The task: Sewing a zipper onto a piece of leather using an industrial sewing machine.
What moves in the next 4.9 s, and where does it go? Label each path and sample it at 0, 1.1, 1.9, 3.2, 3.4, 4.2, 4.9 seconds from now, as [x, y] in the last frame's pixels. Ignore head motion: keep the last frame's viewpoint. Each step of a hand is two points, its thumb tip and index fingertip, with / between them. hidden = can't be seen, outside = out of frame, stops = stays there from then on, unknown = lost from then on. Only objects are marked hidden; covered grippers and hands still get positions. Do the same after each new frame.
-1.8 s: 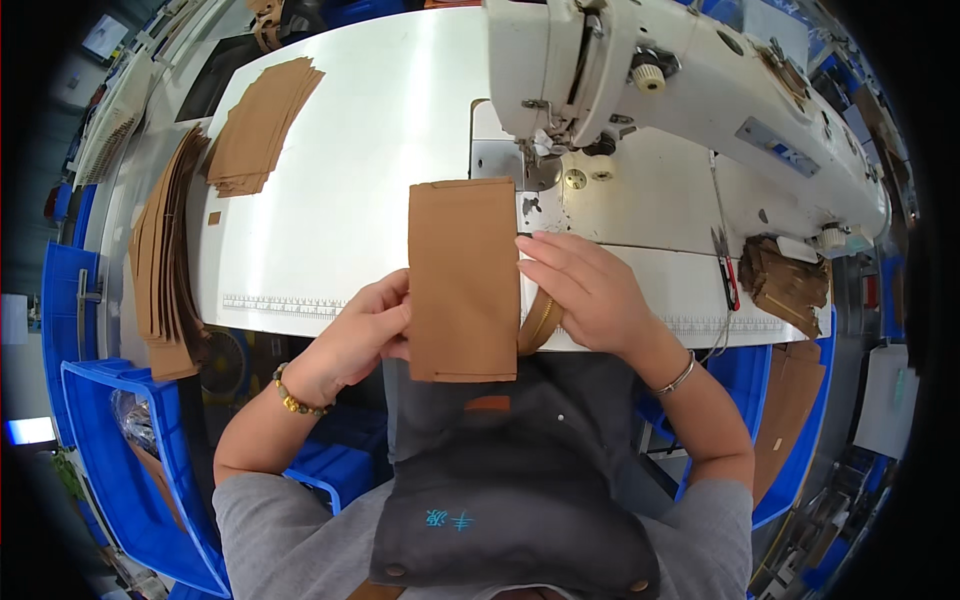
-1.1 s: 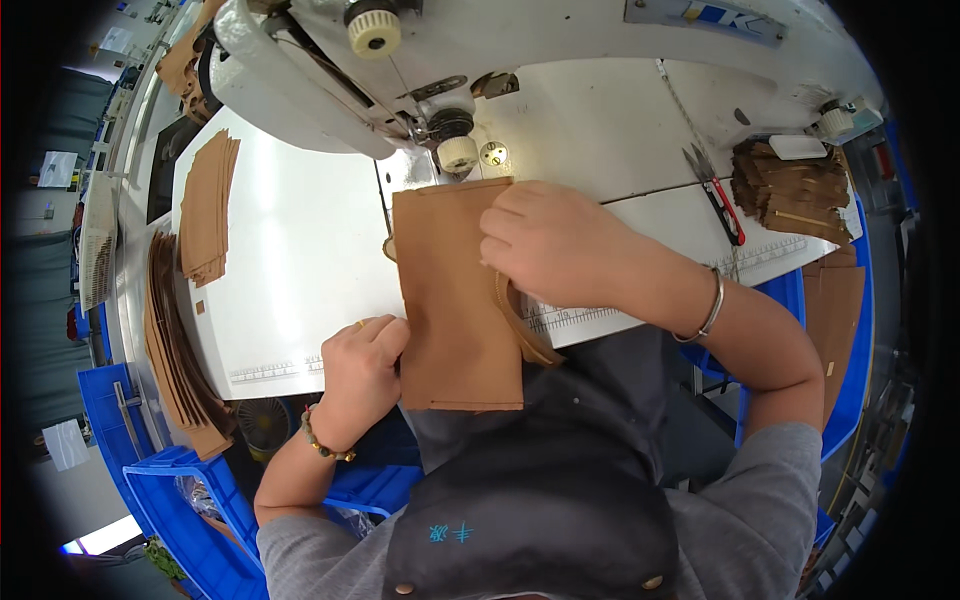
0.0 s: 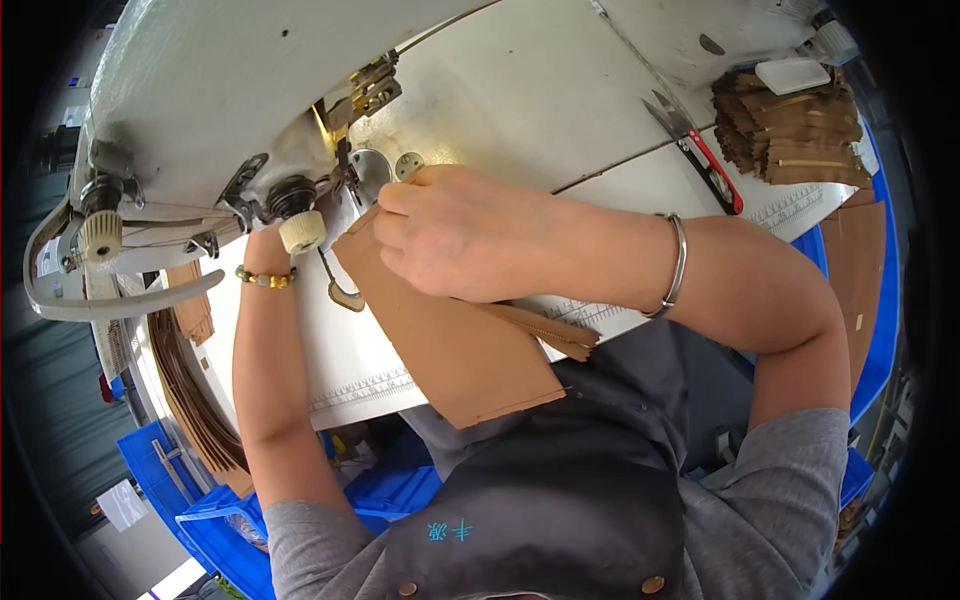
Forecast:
small rectangular brown lining piece: [450, 322] [444, 307] [442, 306] [462, 279] [461, 278] [443, 263] [452, 281]
brown zipper with gold teeth: [518, 315] [503, 296] [515, 296] [508, 247] [506, 247] [541, 426] [420, 342]
left hand: [306, 179]/[303, 164] [372, 302]/[368, 261] [391, 283]/[373, 233] [407, 255]/[373, 199] [407, 252]/[371, 196] [446, 398]/[445, 370] [437, 299]/[394, 231]
right hand: [432, 260]/[429, 247] [443, 285]/[402, 221] [452, 234]/[403, 221] [451, 195]/[401, 185] [446, 193]/[392, 188] [523, 394]/[478, 365] [421, 298]/[354, 301]

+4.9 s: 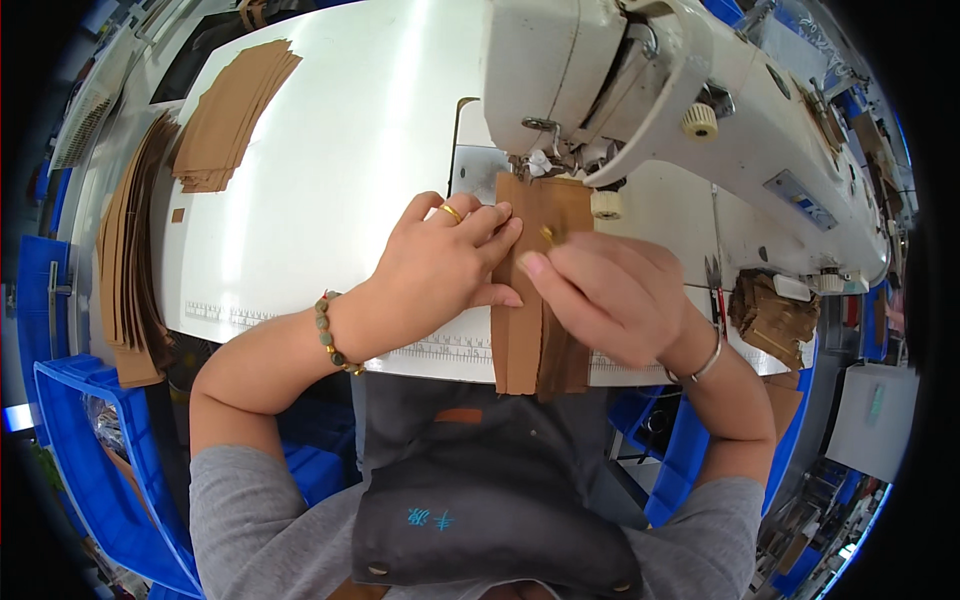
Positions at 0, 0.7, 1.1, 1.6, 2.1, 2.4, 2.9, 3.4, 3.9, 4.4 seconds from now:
small rectangular brown lining piece: [533, 292] [543, 289] [541, 294] [542, 292] [539, 294] [540, 294] [539, 298] [545, 292] [561, 256] [557, 276]
brown zipper with gold teeth: [555, 322] [532, 290] [528, 290] [526, 285] [530, 283] [527, 283] [530, 287] [539, 282] [523, 271] [517, 270]
left hand: [506, 299]/[511, 227] [510, 303]/[505, 211] [509, 302]/[500, 216] [507, 302]/[497, 221] [509, 304]/[503, 211] [511, 305]/[502, 206] [514, 310]/[508, 213] [521, 301]/[513, 204] [507, 358]/[518, 266] [485, 339]/[512, 298]
right hand: [558, 291]/[537, 263] [534, 259]/[521, 232] [536, 250]/[525, 218] [539, 254]/[525, 223] [540, 257]/[519, 221] [540, 254]/[520, 214] [545, 262]/[531, 218] [552, 253]/[534, 210] [535, 319]/[534, 299] [514, 385]/[504, 362]

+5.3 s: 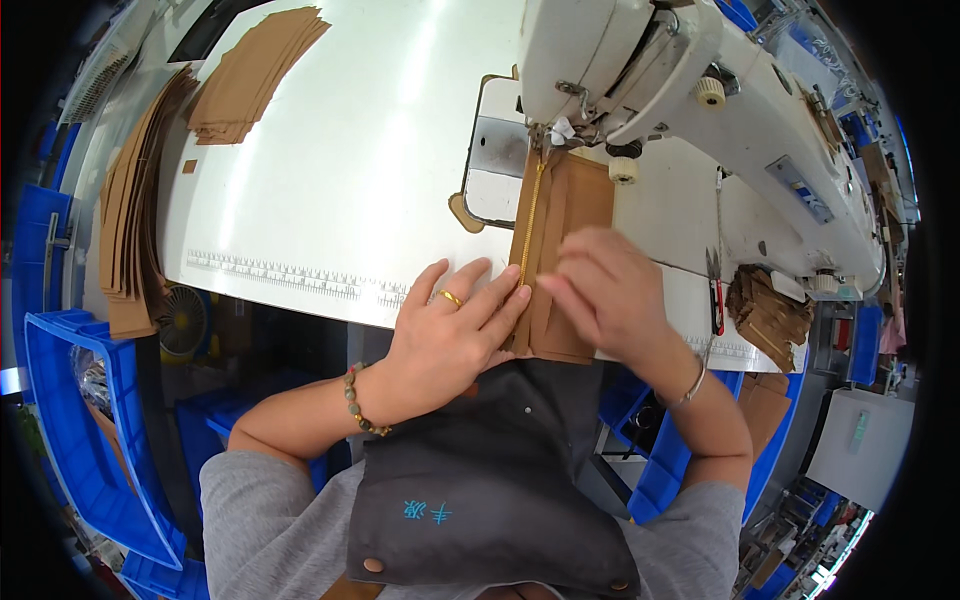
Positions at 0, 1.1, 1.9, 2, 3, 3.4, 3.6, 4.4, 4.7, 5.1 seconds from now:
small rectangular brown lining piece: [561, 240] [554, 253] [556, 257] [555, 258] hidden hidden hidden hidden hidden hidden
brown zipper with gold teeth: [528, 243] [531, 252] [527, 255] [528, 259] [521, 302] [517, 322] [514, 310] [527, 243] [523, 255] [527, 253]
large brown leather panel with slot: hidden [130, 226] [388, 263] [407, 270] [482, 314] [478, 305] [475, 279] [477, 246] stops
left hand: [496, 350]/[524, 293] [119, 206]/[116, 209] [336, 348]/[375, 251] [366, 372]/[414, 277] [513, 232]/[528, 175] [508, 214]/[525, 166] [508, 185]/[516, 151] [510, 229]/[525, 168] [509, 236]/[526, 176] [508, 222]/[526, 173]
right hand: [539, 293]/[561, 272] [530, 287]/[543, 188] [523, 292]/[538, 191] [522, 291]/[537, 192] [526, 274]/[540, 194] [523, 278]/[541, 203] [522, 278]/[540, 204] [520, 281]/[534, 202] [529, 267]/[535, 203] [526, 274]/[536, 199]

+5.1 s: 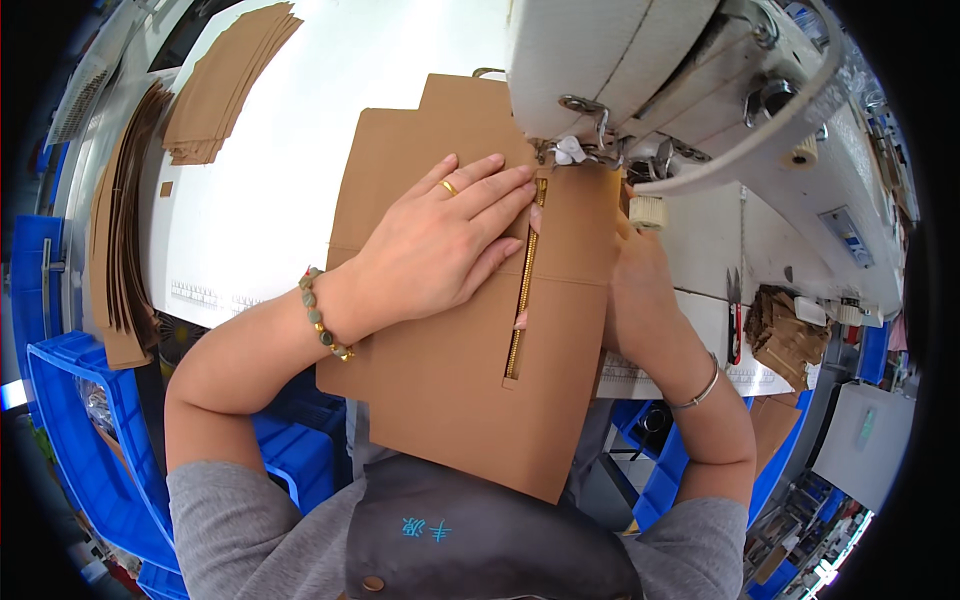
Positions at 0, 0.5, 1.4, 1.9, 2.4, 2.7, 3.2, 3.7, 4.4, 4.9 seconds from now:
small rectangular brown lining piece: hidden [603, 352] [597, 362] [610, 296] [602, 343] [608, 339] [608, 341] [608, 340] [617, 291] [611, 326]
right hand: [527, 301]/[539, 215] [529, 298]/[539, 215] [546, 283]/[538, 213] [618, 227]/[622, 207] [538, 269]/[548, 196] [542, 268]/[550, 193] [540, 270]/[548, 196] [541, 269]/[547, 192] [664, 154]/[663, 146] [576, 221]/[568, 190]

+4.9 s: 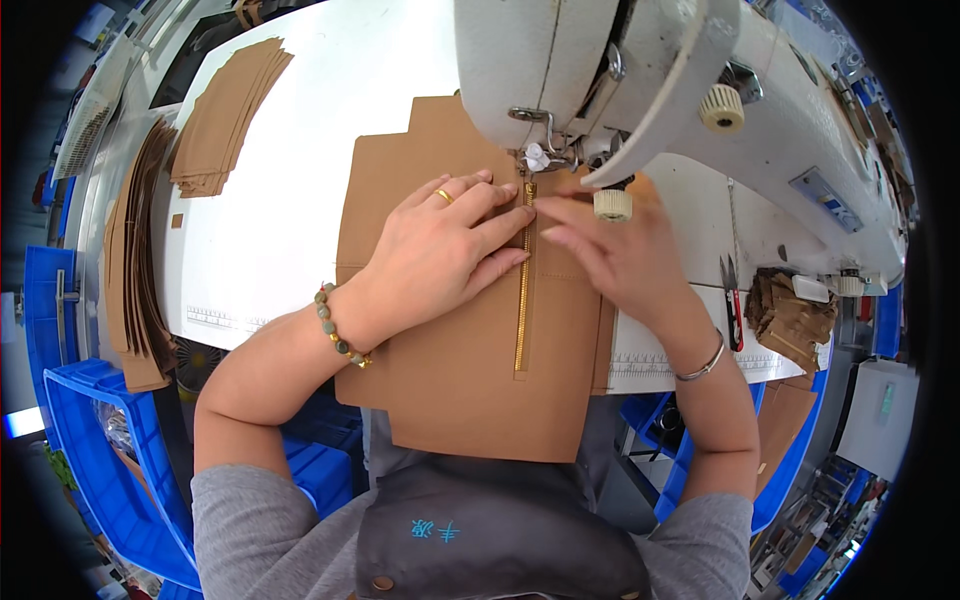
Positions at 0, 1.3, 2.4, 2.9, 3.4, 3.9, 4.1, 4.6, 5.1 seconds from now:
small rectangular brown lining piece: [606, 322] [604, 324] [606, 275] [595, 301] [594, 302] [610, 276] stops
brown zipper with gold teeth: [523, 276] [525, 263] [525, 253] [529, 229] [529, 230] [528, 259] stops
large brown leather panel with slot: [471, 273] [472, 260] [474, 256] [465, 255] [463, 258] [472, 260] stops
left hand: [513, 254]/[522, 202] [517, 246]/[533, 187] [490, 407]/[516, 345] [455, 314]/[456, 335] [454, 314]/[463, 315] [489, 392]/[518, 349] [497, 397]/[523, 352] [499, 398]/[520, 350] [518, 423]/[522, 356]
right hand: [562, 225]/[552, 196] [547, 230]/[543, 183] [613, 329]/[622, 317] [529, 368]/[524, 346] [537, 372]/[530, 352] [535, 394]/[533, 360] [534, 394]/[533, 368] [535, 395]/[526, 380] [598, 379]/[607, 355]

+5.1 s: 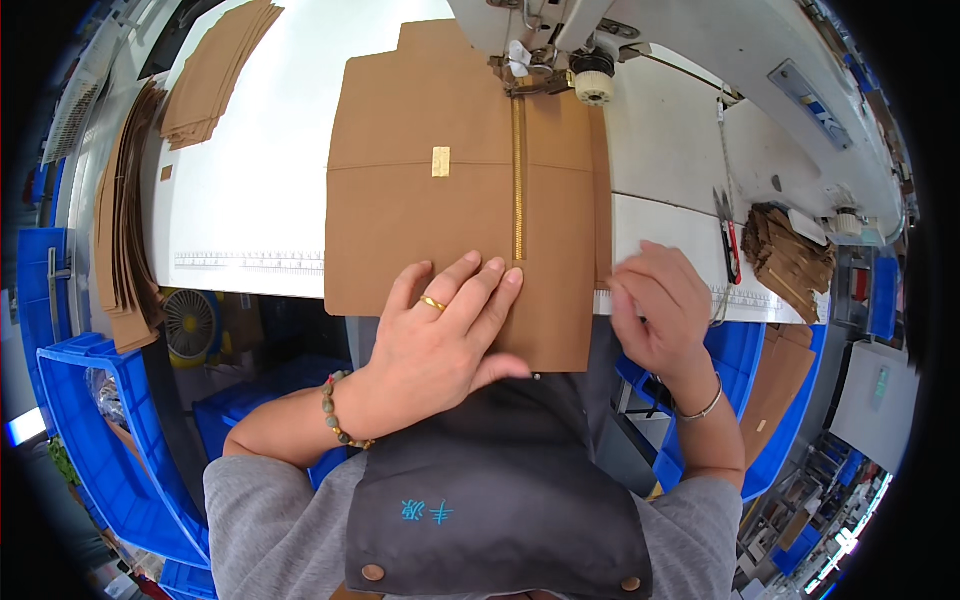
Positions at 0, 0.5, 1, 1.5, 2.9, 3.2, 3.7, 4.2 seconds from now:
small rectangular brown lining piece: [602, 195] [601, 182] [600, 141] hidden hidden hidden hidden hidden
brown zipper with gold teeth: [519, 177] [521, 176] [519, 166] [518, 143] [513, 118] [510, 112] hidden hidden
large brown leather panel with slot: [462, 180] [462, 177] [462, 157] [465, 124] [437, 75] [433, 71] stops
left hand: [511, 353]/[514, 278] [498, 297]/[504, 205] [504, 266]/[511, 157] [504, 215]/[505, 113] [508, 168]/[504, 113] [511, 181]/[507, 121] [514, 168]/[507, 107] [510, 167]/[501, 110]
right hand: [594, 304]/[603, 276] [537, 309]/[529, 264] [529, 273]/[532, 176] [524, 219]/[530, 134] [525, 173]/[527, 124] [554, 152]/[547, 122] [531, 159]/[535, 128] [530, 158]/[537, 134]

